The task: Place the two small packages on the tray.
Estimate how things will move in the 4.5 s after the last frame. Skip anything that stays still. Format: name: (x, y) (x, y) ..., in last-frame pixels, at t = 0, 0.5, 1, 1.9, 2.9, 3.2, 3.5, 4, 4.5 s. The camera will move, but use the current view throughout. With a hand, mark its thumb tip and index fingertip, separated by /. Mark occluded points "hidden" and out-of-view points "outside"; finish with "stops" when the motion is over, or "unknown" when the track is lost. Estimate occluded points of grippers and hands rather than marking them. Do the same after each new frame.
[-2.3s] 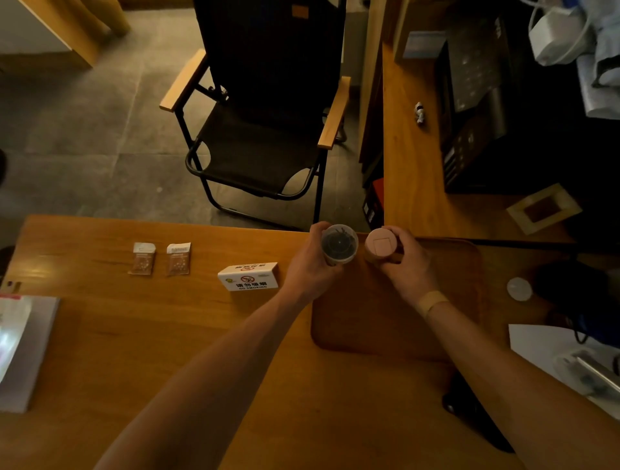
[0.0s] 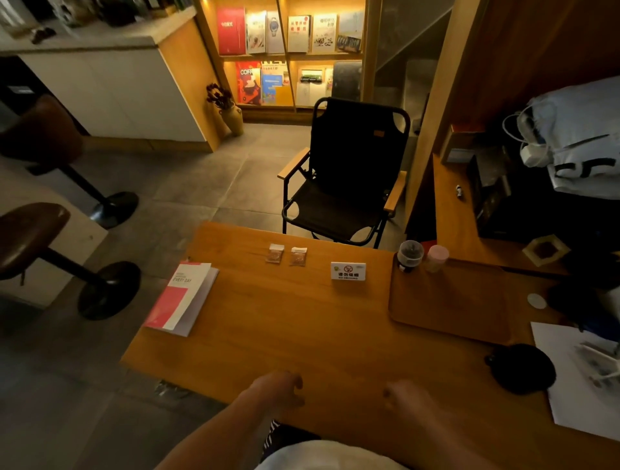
small clear packet with white label: (275, 254) (275, 254) (275, 254) (275, 253) (265, 263) (261, 278) (259, 297) (290, 332) (381, 415)
small clear packet with white label: (298, 256) (298, 256) (298, 256) (297, 256) (290, 266) (286, 281) (284, 302) (331, 353) outside

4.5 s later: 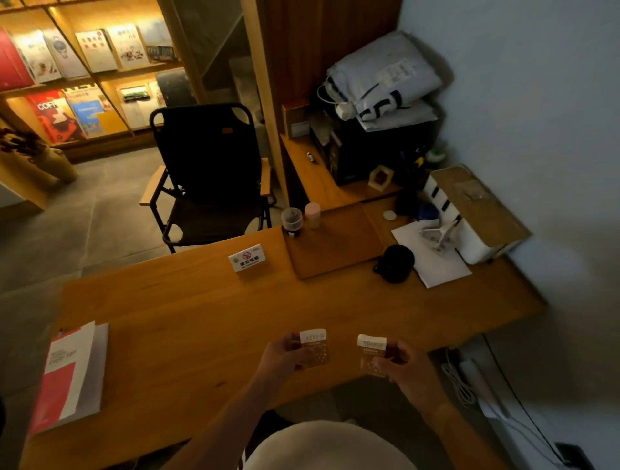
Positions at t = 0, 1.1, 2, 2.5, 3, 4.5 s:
small clear packet with white label: (314, 347) (346, 288) (329, 248) (346, 233) (343, 231) (342, 217)
small clear packet with white label: (372, 354) (395, 294) (365, 238) (375, 228) (364, 228) (358, 216)
left hand: (310, 349)/(310, 341) (343, 290)/(340, 286) (326, 254)/(324, 250) (342, 237)/(339, 234) (339, 232)/(335, 231) (352, 238)/(343, 222)
right hand: (371, 359)/(373, 342) (396, 299)/(397, 288) (369, 240)/(368, 235) (377, 228)/(376, 226) (365, 227)/(364, 226) (365, 232)/(357, 220)

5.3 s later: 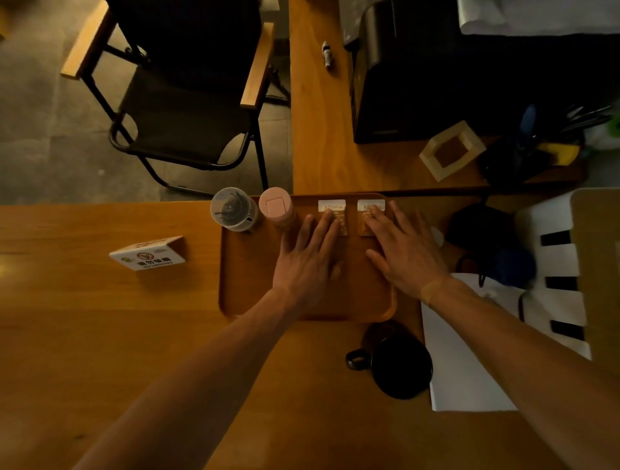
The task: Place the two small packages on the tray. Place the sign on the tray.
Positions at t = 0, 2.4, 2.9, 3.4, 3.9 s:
left hand: (341, 260)/(334, 219) outside outside/(128, 465) (74, 461)/(96, 430) (93, 420)/(109, 390)

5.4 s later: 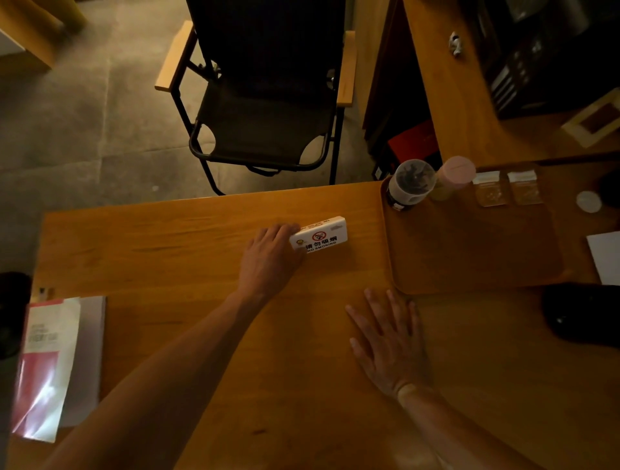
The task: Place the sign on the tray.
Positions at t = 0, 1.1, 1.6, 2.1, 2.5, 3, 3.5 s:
white no-smoking sign: (319, 235) (349, 241) (416, 245) (429, 240) (430, 239) (434, 239) (426, 240)
left hand: (302, 251)/(295, 226) (330, 259)/(324, 237) (392, 258)/(388, 232) (405, 249)/(400, 225) (406, 253)/(400, 222) (418, 248)/(419, 225) (410, 247)/(410, 227)
right hand: (355, 337)/(354, 303) (367, 342)/(371, 306) (417, 342)/(426, 309) stops

